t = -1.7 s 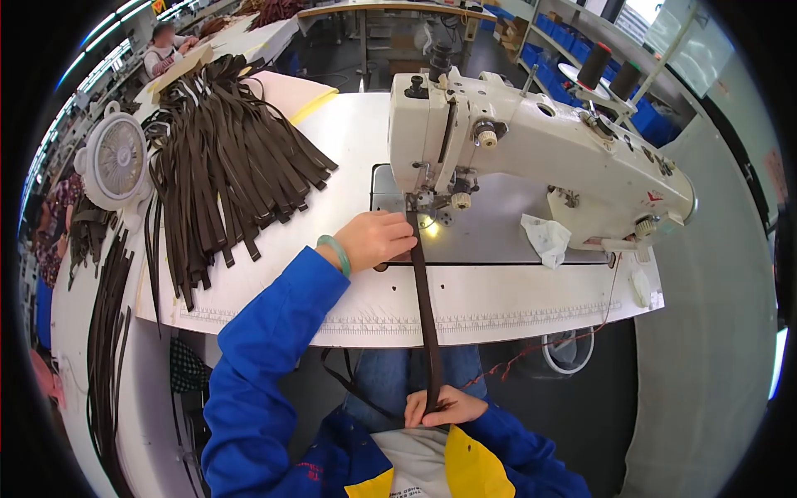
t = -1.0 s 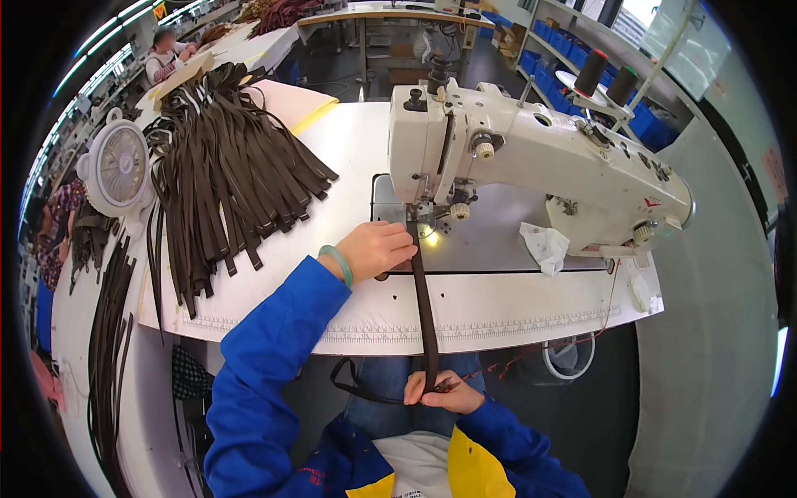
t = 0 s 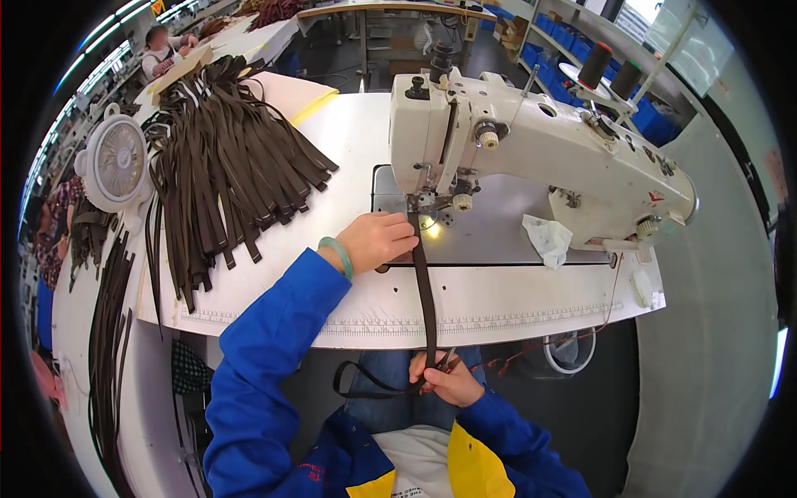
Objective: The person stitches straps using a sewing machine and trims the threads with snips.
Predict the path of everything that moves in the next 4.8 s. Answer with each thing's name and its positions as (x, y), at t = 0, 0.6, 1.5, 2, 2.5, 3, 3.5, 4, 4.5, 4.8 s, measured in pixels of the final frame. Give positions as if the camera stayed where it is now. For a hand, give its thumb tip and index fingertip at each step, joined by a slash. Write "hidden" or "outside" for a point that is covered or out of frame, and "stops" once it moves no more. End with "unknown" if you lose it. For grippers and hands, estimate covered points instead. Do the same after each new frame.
dark brown strap: (428, 317) (429, 317) (427, 310) (426, 311) (426, 310) (426, 306) (425, 284) (418, 259) (412, 235) (411, 225)
thread snips: (445, 362) (444, 379) hidden hidden (450, 395) (452, 369) (480, 366) (447, 277) (442, 288) (433, 272)
left hand: (403, 250)/(412, 241) (403, 248)/(411, 241) (403, 249)/(411, 240) (402, 250)/(412, 241) (403, 252)/(408, 243) (404, 253)/(409, 242) (402, 253)/(409, 243) (399, 253)/(409, 246) (398, 269)/(408, 262) (401, 257)/(406, 248)
right hand: (425, 375)/(416, 377) (423, 395)/(416, 396) (429, 367)/(411, 379) (428, 385)/(414, 392) (436, 404)/(417, 405) (438, 373)/(412, 368) (451, 358)/(446, 352) (441, 269)/(421, 255) (445, 280)/(426, 270) (438, 262)/(425, 255)

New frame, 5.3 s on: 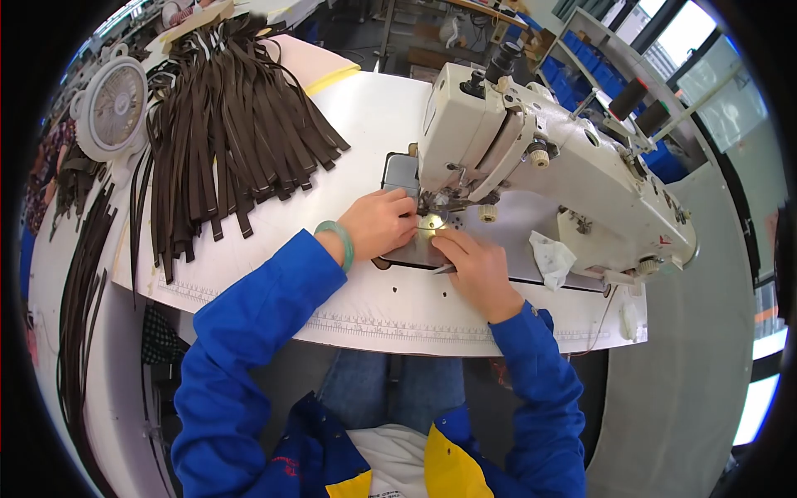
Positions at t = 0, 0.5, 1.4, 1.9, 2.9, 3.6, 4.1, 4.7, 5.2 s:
dark brown strap: (420, 212) (418, 201) (418, 116) (413, 112) (400, 102) stops
thread snips: (445, 269) (526, 298) hidden hidden hidden hidden hidden hidden hidden
left hand: (409, 229)/(414, 220) (412, 196)/(417, 195) (418, 196)/(423, 192) unknown
right hand: (451, 258)/(442, 244) (531, 270)/(533, 255) (682, 261)/(675, 254) unknown

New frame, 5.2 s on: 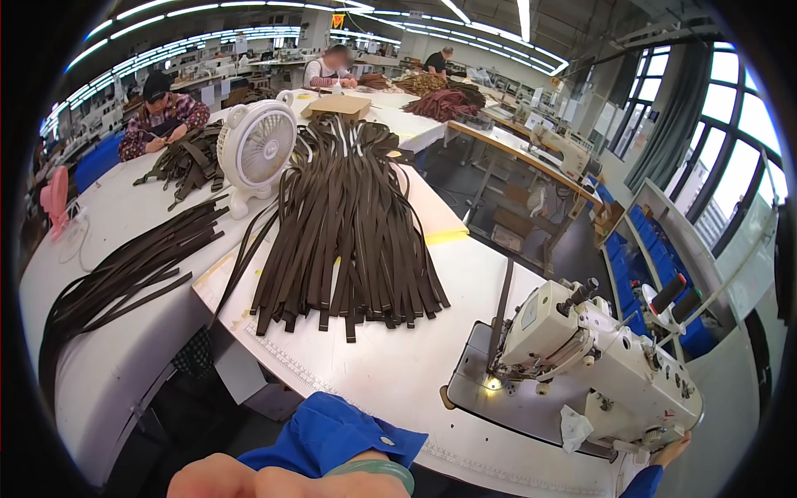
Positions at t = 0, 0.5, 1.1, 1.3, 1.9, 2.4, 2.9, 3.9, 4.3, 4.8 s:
dark brown strap: (504, 290) (504, 290) (504, 290) (504, 290) (504, 290) (504, 290) (504, 290) (457, 287) stops
right hand: (689, 432)/(684, 427) (689, 431)/(686, 428) (688, 432)/(686, 426) (688, 433)/(686, 429) (688, 433)/(686, 427) (689, 432)/(685, 428) (686, 432)/(685, 427) (697, 426)/(691, 424) (703, 414)/(697, 419) (705, 410)/(698, 418)

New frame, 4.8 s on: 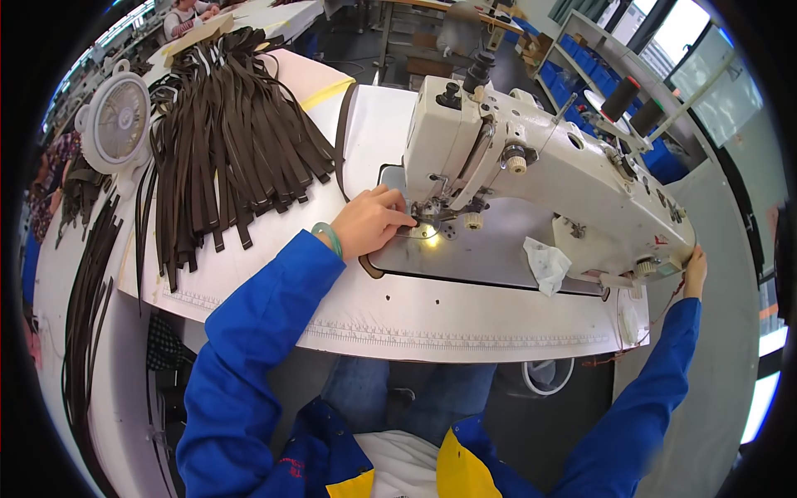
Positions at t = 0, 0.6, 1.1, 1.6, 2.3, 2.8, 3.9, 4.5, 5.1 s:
right hand: (698, 243)/(691, 251) (688, 262)/(678, 257) (700, 237)/(698, 239) (690, 260)/(681, 256) (696, 250)/(690, 254) (692, 251)/(683, 256) (693, 252)/(686, 253) (703, 244)/(696, 244) (695, 254)/(687, 254)

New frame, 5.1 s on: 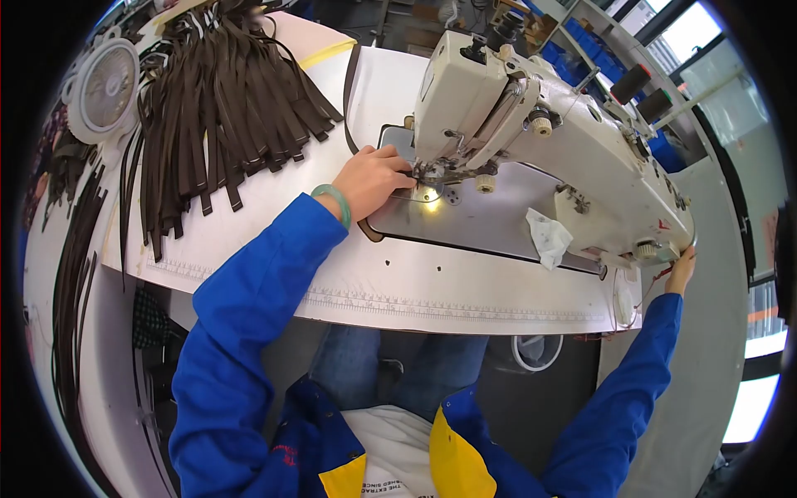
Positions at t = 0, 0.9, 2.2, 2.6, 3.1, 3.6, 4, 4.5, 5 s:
dark brown strap: (347, 97) (343, 116) (343, 117) (336, 112) (339, 109) (337, 111) (338, 107) (403, 308) (402, 316)
thread snips: hidden hidden hidden (559, 269) (533, 268) (533, 268) (534, 269) (425, 252) (429, 263)
left hand: (392, 187)/(407, 183) (413, 229)/(423, 203) (412, 238)/(417, 225) (406, 238)/(415, 226) (411, 233)/(411, 229) (414, 230)/(411, 229) (416, 223)/(411, 222) (378, 381)/(385, 358) (372, 374)/(376, 358)
right hand: (692, 245)/(684, 244) (688, 248)/(681, 245) (681, 276)/(677, 268) (548, 257)/(551, 255) (522, 268)/(529, 259) (522, 267)/(529, 258) (522, 266)/(528, 259) (428, 252)/(411, 236) (424, 261)/(413, 243)

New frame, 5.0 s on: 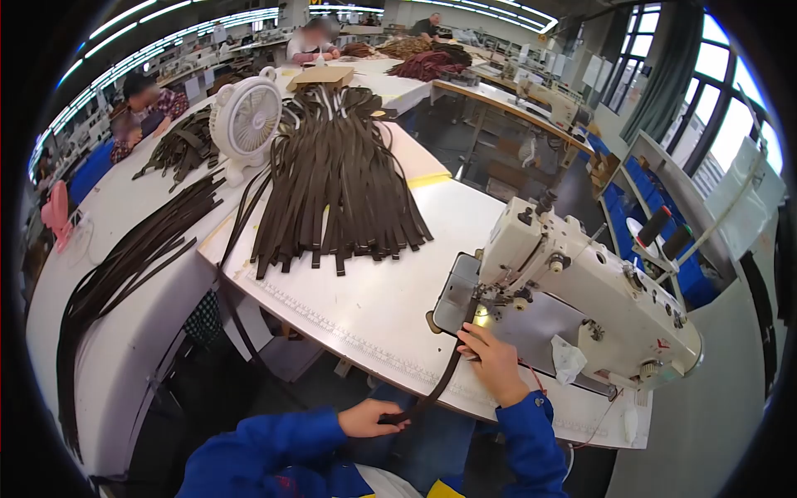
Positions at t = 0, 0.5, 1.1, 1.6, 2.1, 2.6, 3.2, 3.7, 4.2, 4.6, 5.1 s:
dark brown strap: hidden hidden hidden hidden hidden hidden (254, 188) (267, 222) (291, 265) (287, 275) (286, 285)
thread snips: (470, 355) (466, 372) stops
left hand: (398, 430)/(405, 420) (407, 447)/(402, 439) (419, 417)/(422, 406) (305, 246)/(312, 239) (305, 243)/(307, 228) (295, 239)/(288, 223) (258, 181)/(251, 182) (300, 303)/(303, 294) (337, 393)/(340, 379) (328, 386)/(335, 375) (303, 336)/(316, 338)

